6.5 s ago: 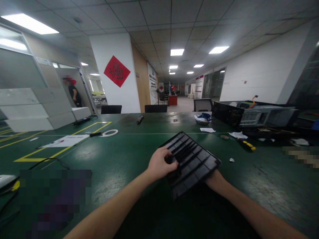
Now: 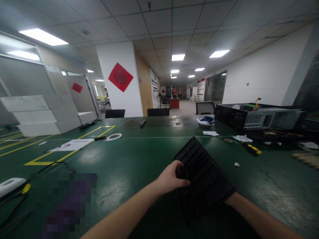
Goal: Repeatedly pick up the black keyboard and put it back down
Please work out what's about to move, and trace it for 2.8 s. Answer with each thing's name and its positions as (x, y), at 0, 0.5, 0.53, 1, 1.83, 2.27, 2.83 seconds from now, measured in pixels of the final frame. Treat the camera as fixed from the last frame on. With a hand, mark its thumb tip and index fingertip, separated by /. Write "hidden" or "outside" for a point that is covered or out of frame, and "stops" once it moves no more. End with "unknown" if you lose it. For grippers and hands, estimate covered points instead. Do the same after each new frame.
black keyboard-like grid tray: (200, 180) (167, 148) (160, 145) (145, 147) (119, 151) (119, 151) (137, 145)
left hand: (189, 184)/(184, 169) (160, 151)/(156, 153) (155, 149)/(150, 152) unknown

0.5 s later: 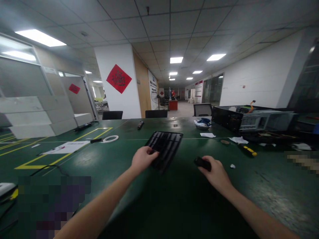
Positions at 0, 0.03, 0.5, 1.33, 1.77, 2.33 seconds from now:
black keyboard-like grid tray: (163, 149) (157, 146) (142, 149) (115, 153) (115, 153) (134, 147)

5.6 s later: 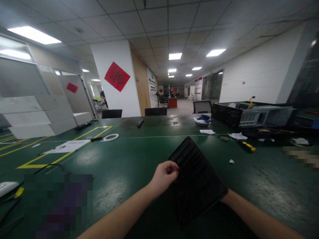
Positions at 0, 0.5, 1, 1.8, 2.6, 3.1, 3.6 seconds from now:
black keyboard-like grid tray: hidden (196, 180) (175, 160) (116, 151) stops
left hand: (177, 174)/(178, 171) (185, 186)/(181, 169) (169, 161)/(165, 158) (131, 167)/(142, 156) (136, 166)/(135, 171) (114, 155)/(115, 150) (117, 153)/(111, 154)

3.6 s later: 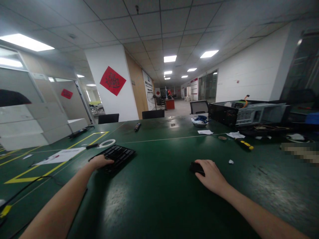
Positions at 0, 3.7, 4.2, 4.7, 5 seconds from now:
black keyboard-like grid tray: (115, 159) (195, 181) (187, 174) (180, 167) (126, 149)
left hand: (113, 160)/(107, 161) (177, 177)/(181, 178) (177, 175)/(177, 171) (168, 169)/(166, 164) (130, 152)/(123, 156)

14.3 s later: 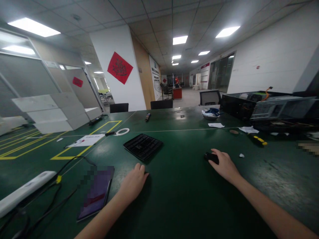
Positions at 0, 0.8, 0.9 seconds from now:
left hand: (147, 174)/(145, 174) (137, 150)/(138, 150) (139, 147)/(139, 147)

